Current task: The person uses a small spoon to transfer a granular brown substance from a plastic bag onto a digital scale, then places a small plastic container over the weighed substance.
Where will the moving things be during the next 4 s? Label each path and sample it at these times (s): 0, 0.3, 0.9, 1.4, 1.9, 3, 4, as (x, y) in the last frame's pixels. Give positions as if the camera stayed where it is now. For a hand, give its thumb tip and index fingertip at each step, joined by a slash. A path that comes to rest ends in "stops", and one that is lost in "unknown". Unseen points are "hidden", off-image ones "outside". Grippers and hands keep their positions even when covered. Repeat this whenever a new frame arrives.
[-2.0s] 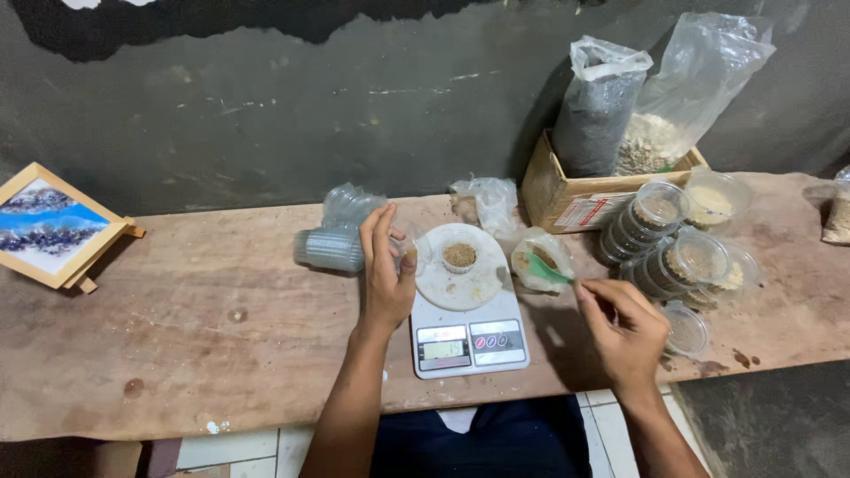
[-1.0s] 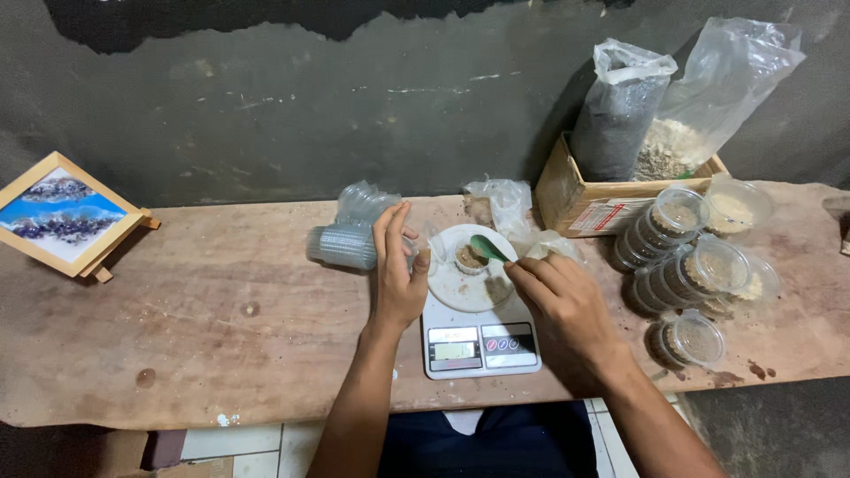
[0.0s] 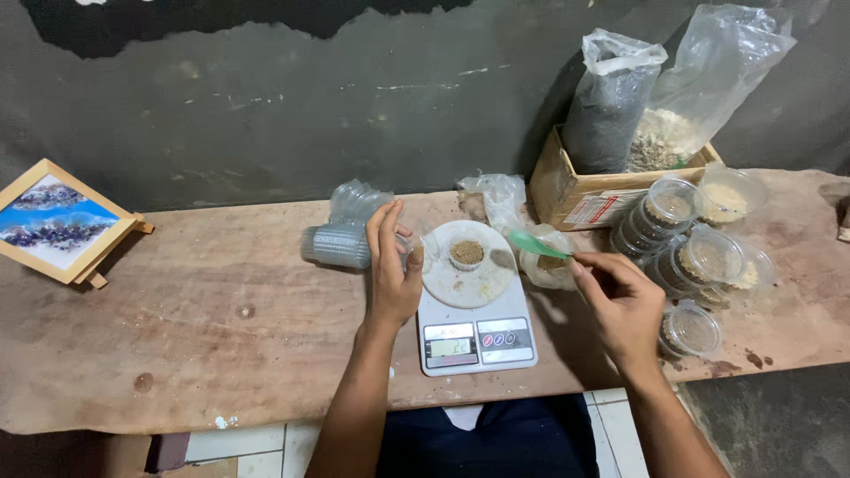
small green plastic spoon: (538, 247) (568, 266) (554, 265) stops
right hand: (573, 263)/(575, 257) (604, 284)/(606, 280) (567, 294)/(560, 282) (551, 292)/(550, 281) (572, 280)/(566, 268) (558, 284)/(571, 268) (567, 278)/(559, 270)

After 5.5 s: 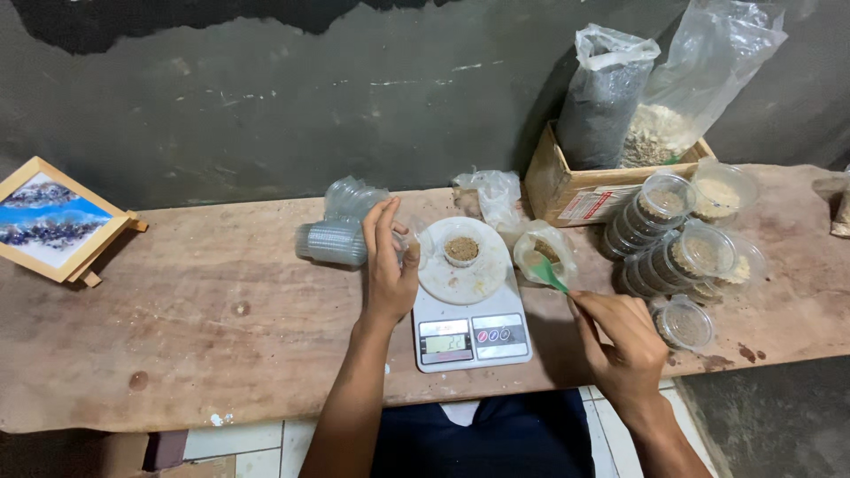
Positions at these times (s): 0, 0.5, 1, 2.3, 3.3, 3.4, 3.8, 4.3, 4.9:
small green plastic spoon: (549, 275) (477, 255) (474, 246) (550, 251) (541, 260) (541, 261) (543, 259) (545, 262) (550, 263)
right hand: (574, 306)/(572, 300) (500, 275)/(489, 271) (496, 276)/(490, 273) (595, 266)/(593, 257) (562, 278)/(546, 273) (563, 281)/(547, 271) (550, 282)/(539, 268) (561, 287)/(553, 275) (574, 290)/(563, 277)

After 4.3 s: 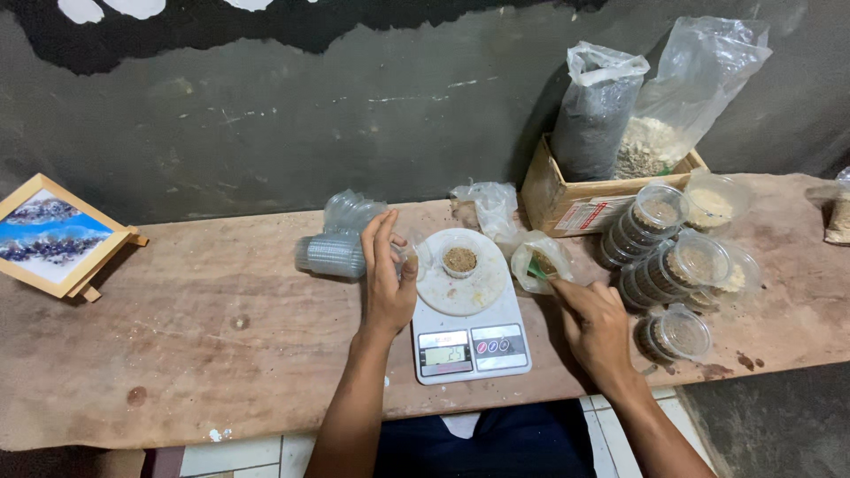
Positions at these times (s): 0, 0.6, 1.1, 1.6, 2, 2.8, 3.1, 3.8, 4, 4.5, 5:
small green plastic spoon: (542, 272) (548, 272) (547, 272) (551, 276) (562, 279) (476, 261) (476, 260) (498, 247) (510, 250) (557, 281) (540, 268)
right hand: (559, 296)/(550, 285) (572, 300)/(560, 286) (573, 300)/(558, 287) (577, 295)/(570, 286) (599, 301)/(596, 295) (515, 282)/(497, 282) (509, 289)/(499, 284) (529, 268)/(527, 256) (549, 265)/(545, 257) (596, 293)/(592, 285) (561, 279)/(544, 266)

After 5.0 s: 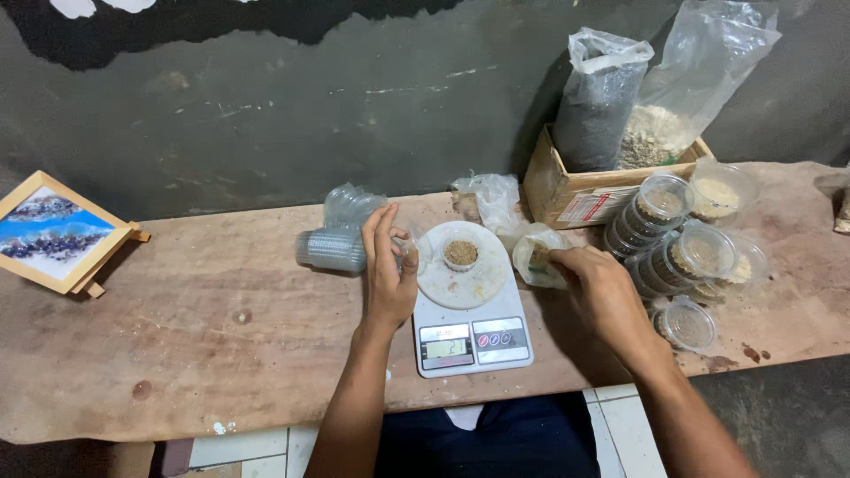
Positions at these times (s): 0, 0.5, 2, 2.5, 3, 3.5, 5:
small green plastic spoon: (542, 262) (540, 259) (527, 266) (478, 252) (472, 254) (467, 254) (542, 261)
right hand: (564, 273)/(546, 260) (545, 286)/(531, 272) (558, 295)/(553, 282) (512, 280)/(498, 271) (509, 283)/(492, 275) (503, 287)/(486, 282) (543, 289)/(543, 280)

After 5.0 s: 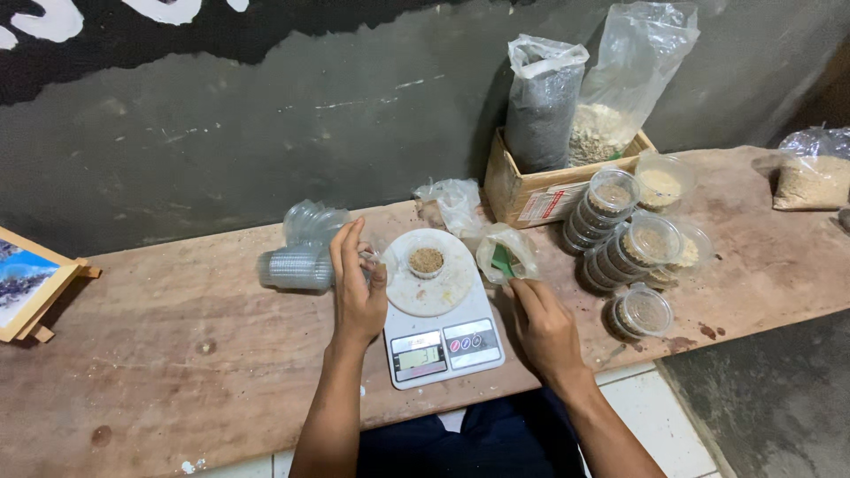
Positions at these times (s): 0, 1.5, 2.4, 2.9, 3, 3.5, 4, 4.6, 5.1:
small green plastic spoon: (503, 263) (508, 262) (506, 264) (510, 266) (510, 266) (518, 278) (507, 272) (445, 267) (442, 259)
right hand: (507, 290)/(507, 281) (518, 282)/(515, 272) (515, 276)/(510, 267) (525, 278)/(521, 272) (524, 280)/(523, 273) (536, 297)/(536, 292) (531, 294)/(531, 290) (472, 284)/(467, 282) (467, 284)/(460, 275)

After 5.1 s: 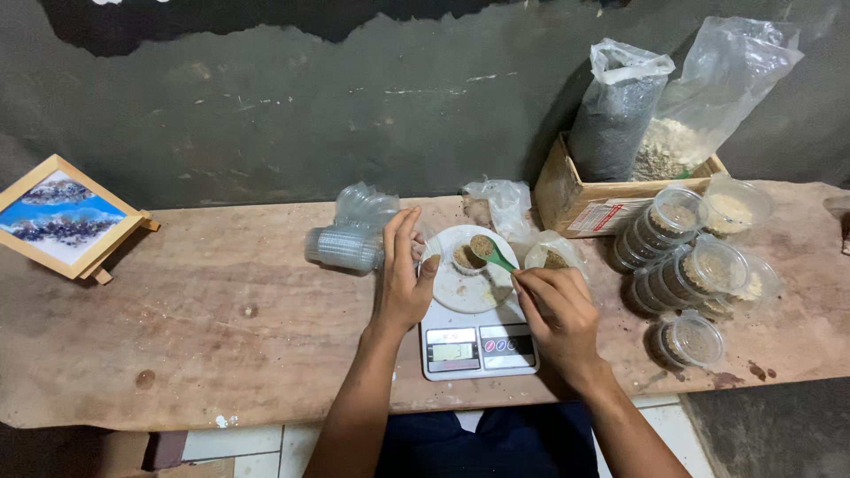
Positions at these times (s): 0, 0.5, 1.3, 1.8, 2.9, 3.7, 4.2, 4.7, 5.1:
small green plastic spoon: (497, 256) (495, 259) (492, 251) (484, 250) (576, 268) (563, 260) (558, 265) (564, 280) (572, 280)
left hand: (438, 256)/(417, 210) (438, 256)/(416, 210) (439, 258)/(417, 210) (437, 255)/(417, 210) (429, 266)/(398, 209) stops
right hand: (518, 284)/(514, 275) (518, 285)/(509, 283) (518, 286)/(509, 281) (511, 284)/(504, 284) (608, 286)/(609, 283) (567, 285)/(565, 278) (567, 296)/(559, 290) (580, 310)/(574, 303) (588, 312)/(589, 305)

